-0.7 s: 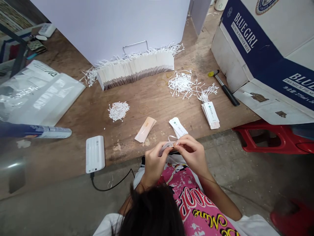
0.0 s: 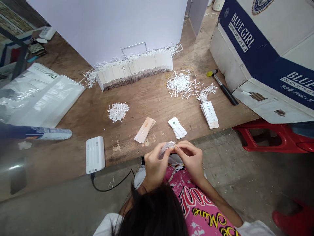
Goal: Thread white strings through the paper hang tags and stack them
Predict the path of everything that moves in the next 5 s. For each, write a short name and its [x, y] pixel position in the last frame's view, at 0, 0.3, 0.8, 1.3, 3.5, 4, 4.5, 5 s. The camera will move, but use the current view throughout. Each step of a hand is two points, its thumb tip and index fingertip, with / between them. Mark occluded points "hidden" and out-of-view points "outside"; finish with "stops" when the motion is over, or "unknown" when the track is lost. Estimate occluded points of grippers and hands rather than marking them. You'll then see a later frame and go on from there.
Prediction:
white and peach tag pair with string: [167, 147] [170, 149] [188, 142] [217, 120] [211, 114] stops
peach paper hang tag: [145, 130] [145, 130] [145, 130] [145, 130] [144, 129] [140, 131] [151, 143] [161, 148]
left hand: [170, 148]/[170, 147] [173, 147]/[174, 148] [188, 143]/[194, 139] [212, 130]/[213, 131] [142, 133]/[141, 130] [140, 134]/[136, 126] [154, 145]/[142, 131] [151, 143]/[149, 141]
right hand: [175, 147]/[173, 147] [177, 148]/[178, 147] [205, 147]/[204, 146] [229, 90]/[230, 93] unknown

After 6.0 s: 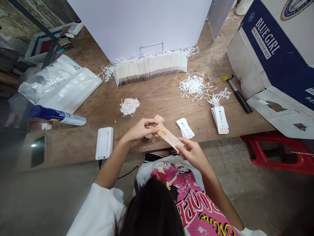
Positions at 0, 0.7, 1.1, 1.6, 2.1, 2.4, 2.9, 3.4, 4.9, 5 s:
peach paper hang tag: [170, 138] [170, 143] [181, 142] [178, 140] [177, 137] [163, 135] [169, 140] [166, 131] [151, 122] [150, 120]
white paper hang tag with logo: [185, 128] [185, 128] [185, 128] [185, 128] [185, 128] [184, 127] [185, 129] [169, 140] [155, 130] [155, 130]
white tag string: hidden hidden hidden hidden hidden hidden hidden hidden [184, 116] [180, 124]
left hand: [160, 130]/[162, 126] [146, 122]/[145, 124] [133, 124]/[134, 115] unknown
right hand: [176, 145]/[172, 141] [179, 151]/[174, 148] [188, 149]/[185, 145] [185, 149]/[182, 145] [180, 150]/[183, 145] [184, 133]/[183, 134] [189, 129]/[191, 131] [177, 133]/[179, 136] [189, 116]/[184, 115] [191, 127]/[182, 127]

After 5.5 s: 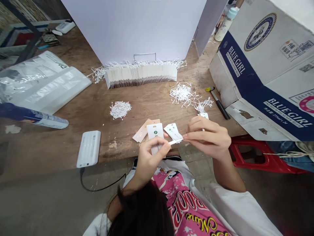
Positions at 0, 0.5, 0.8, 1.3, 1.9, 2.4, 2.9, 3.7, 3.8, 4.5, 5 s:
peach paper hang tag: [154, 127] [161, 143] [160, 132] hidden hidden hidden hidden hidden hidden hidden hidden
white paper hang tag with logo: [156, 136] [160, 141] [160, 140] [168, 145] [173, 151] [166, 146] [160, 148] [163, 154] [163, 154] [170, 154] [193, 144]
white tag string: [177, 141] [193, 134] [182, 145] [174, 147] [178, 150] [177, 147] [170, 143] [170, 145] [170, 146] [177, 147] [207, 144]
left hand: [169, 143]/[170, 150] [170, 143]/[168, 151] [164, 142]/[163, 135] [166, 146]/[171, 142] [169, 154]/[178, 151] [165, 147]/[169, 146] [168, 146]/[167, 146] [169, 152]/[168, 155] [169, 153]/[168, 155] [176, 152]/[175, 154] [195, 144]/[199, 145]
right hand: [185, 139]/[182, 139] [211, 127]/[211, 128] [196, 134]/[196, 137] [172, 144]/[172, 147] [173, 150]/[177, 143] [186, 153]/[182, 152] [175, 154]/[175, 147] [172, 151]/[175, 150] [172, 151]/[174, 150] [179, 152]/[180, 148] [218, 146]/[215, 145]

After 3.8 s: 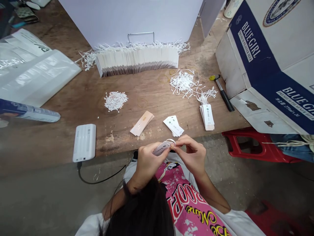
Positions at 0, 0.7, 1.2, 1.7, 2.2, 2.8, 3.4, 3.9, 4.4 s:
peach paper hang tag: hidden hidden hidden [214, 135] [213, 125] hidden hidden hidden hidden
white paper hang tag with logo: [162, 149] [169, 148] [194, 138] [214, 122] [209, 115] stops
white tag string: [170, 140] [178, 141] [209, 138] [218, 102] [207, 98] hidden hidden hidden hidden
peach paper hang tag: [142, 123] [142, 123] [142, 123] [142, 123] [142, 123] [142, 123] [142, 123] [144, 122] [150, 127]
left hand: [169, 148]/[167, 150] [176, 147]/[175, 149] [196, 138]/[200, 139] [212, 132]/[212, 134] [214, 124]/[214, 132] [216, 137]/[214, 144] [207, 146]/[206, 149] [142, 122]/[141, 118] [151, 127]/[146, 123]
right hand: [172, 146]/[175, 145] [180, 147]/[180, 143] [222, 141]/[218, 140] [219, 94]/[219, 96] [207, 90]/[207, 92] [202, 114]/[218, 105] [203, 117]/[213, 111] [178, 130]/[179, 127] [176, 129]/[177, 130]

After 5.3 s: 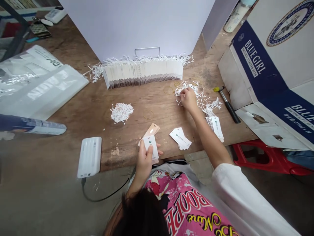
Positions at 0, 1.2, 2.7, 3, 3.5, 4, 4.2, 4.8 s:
peach paper hang tag: [154, 157] [171, 158] hidden hidden hidden hidden hidden hidden
white paper hang tag with logo: [151, 147] [169, 139] [179, 151] [183, 151] [183, 154] [175, 152] [175, 154] [182, 164]
white tag string: [180, 100] [202, 154] [185, 151] [187, 154] [197, 150] [189, 149] [186, 153] [204, 162]
left hand: [154, 144]/[151, 138] [183, 144]/[180, 146] [177, 153]/[181, 148] [180, 156]/[186, 147] [181, 156]/[187, 153] [181, 153]/[183, 153] [183, 153]/[182, 153] [184, 166]/[178, 162]
right hand: [183, 94]/[181, 95] [225, 170]/[221, 168] [188, 155]/[189, 150] [188, 158]/[194, 147] [201, 145]/[200, 143] [197, 160]/[195, 154] [189, 164]/[187, 161] [226, 172]/[223, 164]

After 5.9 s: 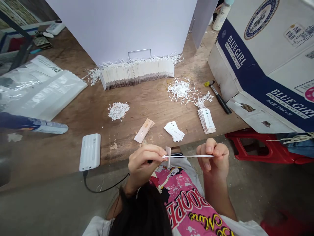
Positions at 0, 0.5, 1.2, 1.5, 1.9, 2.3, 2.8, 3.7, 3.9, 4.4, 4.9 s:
peach paper hang tag: [170, 157] [170, 158] [171, 150] [168, 148] hidden hidden hidden hidden [183, 145] [213, 132] [213, 126]
white paper hang tag with logo: [168, 157] [169, 158] [170, 150] [167, 148] [173, 153] [170, 166] [170, 165] [177, 139] [182, 137] [212, 122] [210, 117]
white tag string: [188, 156] [185, 160] [184, 149] [187, 154] [181, 157] [176, 161] [176, 158] [188, 127] [196, 122] [217, 99] [204, 98]
left hand: [166, 157]/[163, 161] [166, 158]/[162, 159] [169, 148]/[163, 151] [166, 149]/[162, 152] [169, 158]/[163, 164] [171, 160]/[161, 169] [172, 157]/[164, 165] [181, 144]/[179, 134] [185, 138]/[184, 137] [211, 130]/[210, 129] [217, 128]/[213, 131]
right hand: [216, 156]/[212, 156] [217, 161]/[216, 163] [213, 147]/[211, 147] [224, 162]/[223, 165] [187, 159]/[188, 161] [178, 159]/[180, 164] [178, 154]/[178, 161] [191, 128]/[189, 129] [203, 113]/[202, 113] [218, 84]/[218, 85] [200, 86]/[201, 88]

